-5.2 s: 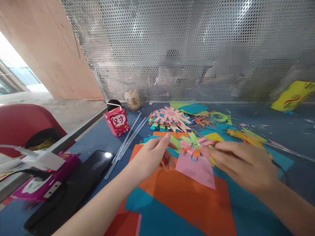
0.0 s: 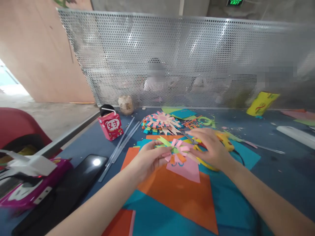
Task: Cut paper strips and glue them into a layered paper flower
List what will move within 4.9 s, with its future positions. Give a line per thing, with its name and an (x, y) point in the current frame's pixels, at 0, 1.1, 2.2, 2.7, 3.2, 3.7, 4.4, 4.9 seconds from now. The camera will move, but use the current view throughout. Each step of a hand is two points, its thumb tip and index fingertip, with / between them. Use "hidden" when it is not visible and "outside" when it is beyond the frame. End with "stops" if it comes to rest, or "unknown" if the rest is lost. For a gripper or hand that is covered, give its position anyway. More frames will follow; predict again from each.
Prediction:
layered paper flower with green ribbon tails: (176, 150) hidden (183, 162) (182, 162) (182, 162) (183, 155) (181, 155) (185, 150)
left hand: (170, 149)/(165, 145) (172, 146)/(166, 130) (173, 150)/(168, 135) (173, 150)/(167, 136) (172, 146)/(166, 135) (170, 141)/(162, 133) (174, 154)/(173, 144) (161, 137)/(156, 129)

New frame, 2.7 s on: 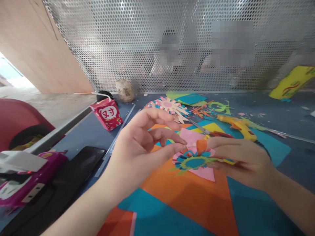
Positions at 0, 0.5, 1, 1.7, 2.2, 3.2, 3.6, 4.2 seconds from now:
layered paper flower with green ribbon tails: (195, 161) (195, 161) (196, 150) (194, 152) (198, 144) (206, 119) (194, 129) (181, 132)
left hand: (183, 146)/(174, 126) (181, 140)/(173, 124) (179, 133)/(167, 121) (183, 151)/(184, 139) (165, 128)/(157, 116) (177, 145)/(170, 129) (140, 102)/(127, 96) (178, 133)/(172, 120)
right hand: (207, 164)/(210, 167) (206, 163)/(211, 167) (207, 151)/(216, 159) (205, 156)/(206, 160) (210, 149)/(215, 156) (217, 123)/(227, 136) (203, 131)/(214, 143) (198, 138)/(193, 141)

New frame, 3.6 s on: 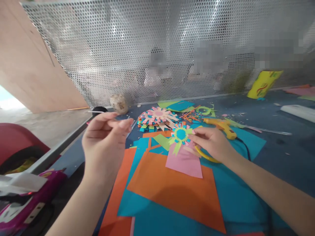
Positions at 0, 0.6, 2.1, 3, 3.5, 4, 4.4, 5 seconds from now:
layered paper flower with green ribbon tails: (181, 134) (170, 139) (156, 138) stops
left hand: (129, 119)/(118, 116) (164, 140)/(159, 129) (172, 152)/(177, 143) (184, 156)/(171, 136) (191, 175)/(172, 140) (179, 150)/(171, 136) (177, 153)/(173, 138) (185, 161)/(170, 132)
right hand: (187, 136)/(197, 144) (183, 142)/(181, 145) (182, 152)/(172, 142) (181, 159)/(176, 154) (176, 169)/(174, 165) (182, 148)/(182, 145) (181, 156)/(179, 156) (182, 146)/(176, 139)

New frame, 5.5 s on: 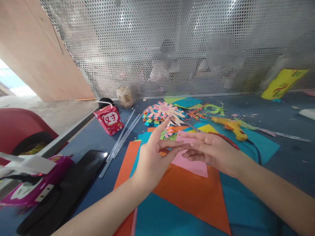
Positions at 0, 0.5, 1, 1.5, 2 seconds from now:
left hand: (181, 147)/(167, 119) (182, 148)/(173, 121) (181, 145)/(171, 126) (178, 144)/(172, 125) (179, 148)/(184, 128)
right hand: (188, 143)/(179, 135) (189, 147)/(180, 139) (186, 155)/(178, 147) (186, 150)/(179, 152) (189, 143)/(186, 144)

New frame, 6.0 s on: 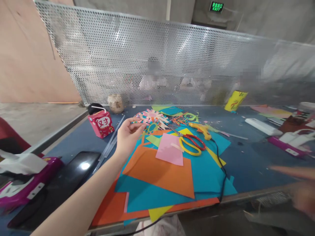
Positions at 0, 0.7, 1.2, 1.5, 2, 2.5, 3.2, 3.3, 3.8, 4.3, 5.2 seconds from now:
layered paper flower with green ribbon tails: (152, 127) (173, 152) (172, 175) stops
left hand: (147, 125)/(140, 120) (165, 142)/(162, 137) (176, 163)/(176, 144) (176, 158)/(171, 135) (169, 146)/(161, 128) (167, 142)/(158, 130) (169, 151)/(167, 128) (169, 152)/(169, 131) (166, 151)/(171, 138) (163, 142)/(158, 125) (160, 133)/(156, 125)

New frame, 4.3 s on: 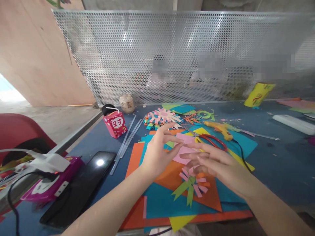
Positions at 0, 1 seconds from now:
left hand: (181, 143)/(175, 125) (178, 134)/(171, 125)

